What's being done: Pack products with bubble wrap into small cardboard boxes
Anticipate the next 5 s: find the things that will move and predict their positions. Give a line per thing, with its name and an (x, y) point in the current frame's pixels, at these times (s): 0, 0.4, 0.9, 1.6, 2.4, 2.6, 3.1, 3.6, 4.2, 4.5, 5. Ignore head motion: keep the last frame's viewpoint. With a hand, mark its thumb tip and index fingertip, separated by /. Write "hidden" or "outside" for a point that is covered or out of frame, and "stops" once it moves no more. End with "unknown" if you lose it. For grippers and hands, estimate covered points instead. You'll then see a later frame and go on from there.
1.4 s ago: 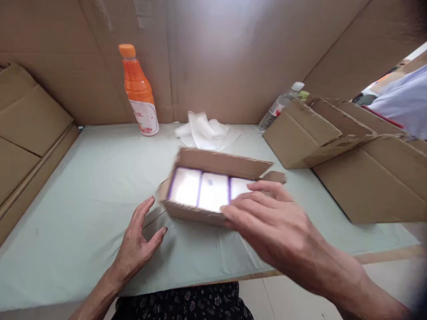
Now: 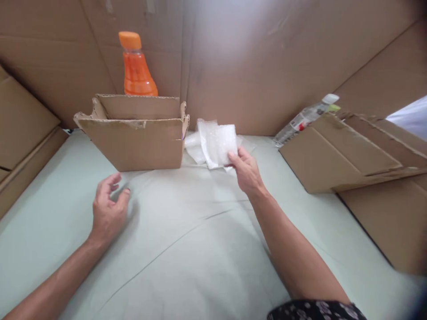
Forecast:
bubble wrap strip: (225, 145) (195, 236) (200, 276) (182, 244) (185, 247) (187, 254) (190, 260) (187, 251) (191, 256) (194, 309) (194, 309)
bubble wrap strip: (229, 141) (229, 141) (229, 141) (229, 141) (229, 141) (229, 141) (229, 141) (228, 141) (262, 189) (211, 227) (186, 224)
left hand: (130, 186)/(121, 174) (176, 223)/(172, 208) (174, 252)/(173, 211) (156, 230)/(139, 191) (152, 227)/(147, 202) (145, 213)/(150, 199) (190, 236)/(199, 223) (190, 243)/(190, 206) (190, 232)/(188, 210) (204, 223)/(198, 213) (188, 219)/(179, 211)
right hand: (225, 150)/(221, 149) (200, 209)/(194, 204) (210, 213)/(197, 201) (196, 235)/(187, 230) (212, 255)/(207, 233) (225, 273)/(213, 247) outside/(205, 302) (233, 141)/(230, 138) (268, 184)/(267, 191) (217, 227)/(213, 219) (210, 249)/(203, 250)

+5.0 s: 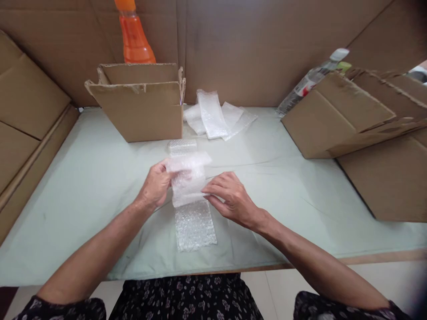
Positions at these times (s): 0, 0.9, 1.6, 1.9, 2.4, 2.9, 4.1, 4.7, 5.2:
bubble wrap strip: (195, 227) (195, 227) (188, 194) (191, 185) (190, 181) (193, 189) (181, 209) (190, 202) (214, 160)
bubble wrap strip: (189, 178) (193, 200) (192, 197) (194, 189) (192, 185) (195, 192) (185, 208) (195, 205) (221, 166)
left hand: (189, 164)/(182, 163) (180, 166)/(182, 167) (170, 245)/(195, 226) (182, 231)/(187, 207) (186, 218)/(184, 197) (186, 209)/(188, 191) (181, 215)/(176, 193) (157, 169)/(155, 141) (115, 117)/(129, 121)
right hand: (208, 191)/(203, 193) (205, 242)/(202, 239) (212, 238)/(200, 232) (202, 219)/(198, 219) (202, 213)/(193, 211) (202, 216)/(195, 210) (194, 220)/(188, 199) (197, 193)/(200, 194) (220, 150)/(220, 153)

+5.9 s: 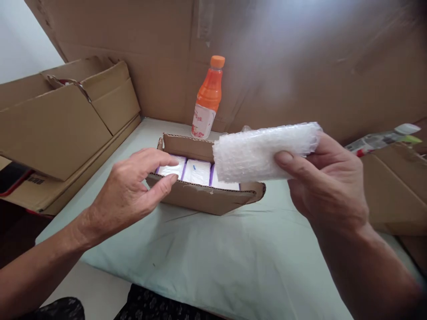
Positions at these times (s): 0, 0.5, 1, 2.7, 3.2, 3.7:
small cardboard box with white and purple packs: (200, 178) (195, 177) hidden (192, 129) stops
bubble wrap strip: (264, 153) (250, 246) (249, 218) (213, 199) (228, 201) (270, 148)
bubble wrap strip: (264, 153) (254, 248) (253, 217) (247, 202) (353, 293) (324, 190)
left hand: (170, 171)/(177, 165) (195, 231)/(199, 227) unknown
right hand: (273, 150)/(277, 138) (271, 241)/(268, 237) (265, 211)/(262, 211) (229, 193)/(229, 194) (307, 225)/(311, 228) (317, 163)/(327, 170)

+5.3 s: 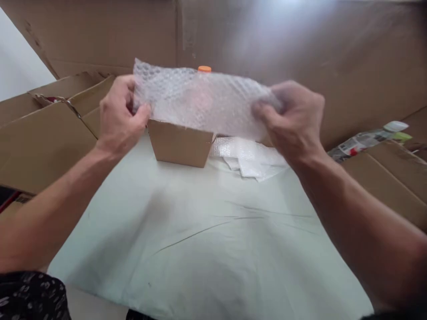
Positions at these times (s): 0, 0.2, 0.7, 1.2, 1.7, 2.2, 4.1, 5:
small cardboard box with white and purple packs: (181, 144) (181, 144) (181, 144) (181, 144) (185, 135) (207, 169) (133, 123) (133, 123)
bubble wrap strip: (204, 100) (190, 101) (177, 120) (182, 120) (187, 121) (206, 161) hidden hidden
small cardboard box with red snack bags: (387, 173) (387, 173) (387, 173) (387, 173) (387, 173) (387, 173) (421, 200) (270, 228)
left hand: (152, 117)/(145, 97) (151, 108)/(149, 93) unknown
right hand: (255, 119)/(259, 120) (226, 99)/(226, 98) (200, 122)/(204, 118) unknown

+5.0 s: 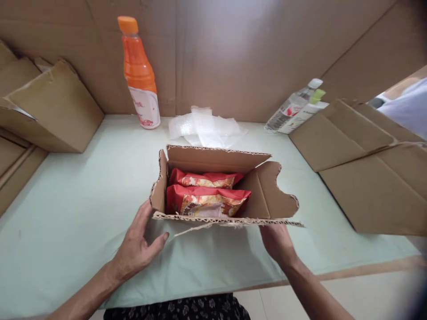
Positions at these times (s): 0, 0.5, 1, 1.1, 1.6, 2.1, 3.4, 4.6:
bubble wrap strip: (204, 127) (204, 127) (211, 121) (227, 121) (222, 194) (228, 201) (216, 194) (207, 208)
small cardboard box with red snack bags: (217, 191) (147, 143) (147, 141) (151, 142) (157, 140) stops
left hand: (163, 230)/(159, 211) (139, 174)/(126, 169) (141, 175)/(131, 170) (141, 175)/(132, 169) (186, 221)/(201, 209) (192, 217)/(210, 206) (200, 216)/(208, 204) (193, 213)/(196, 198)

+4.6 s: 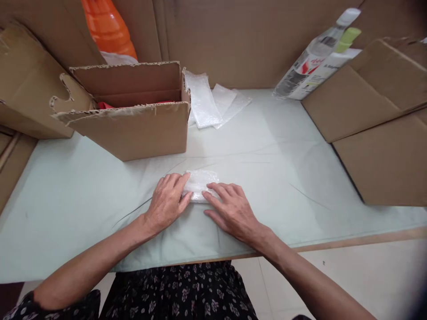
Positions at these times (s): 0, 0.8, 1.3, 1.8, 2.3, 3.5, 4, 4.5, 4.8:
bubble wrap strip: (200, 186) (201, 190) (130, 105) hidden hidden hidden hidden hidden hidden
small cardboard box with red snack bags: (127, 111) (127, 111) (123, 112) (123, 104) (180, 115) (57, 162) stops
small cardboard box with white product carton: (386, 158) (386, 158) (386, 158) (386, 158) (386, 158) (386, 158) (386, 158) (326, 173) (277, 186)
left hand: (187, 192)/(190, 177) (173, 193)/(164, 156) (112, 149)/(101, 120) (95, 152)/(24, 110) (137, 147)/(128, 129) (47, 212)/(19, 211) (146, 205)/(146, 194) (147, 202)/(146, 192) (167, 213)/(160, 189)
right hand: (209, 201)/(203, 192) (199, 186)/(200, 185) (135, 99)/(138, 101) (157, 69)/(162, 79) (199, 131)/(203, 128) (77, 177)/(68, 168) (281, 128)/(279, 128) unknown

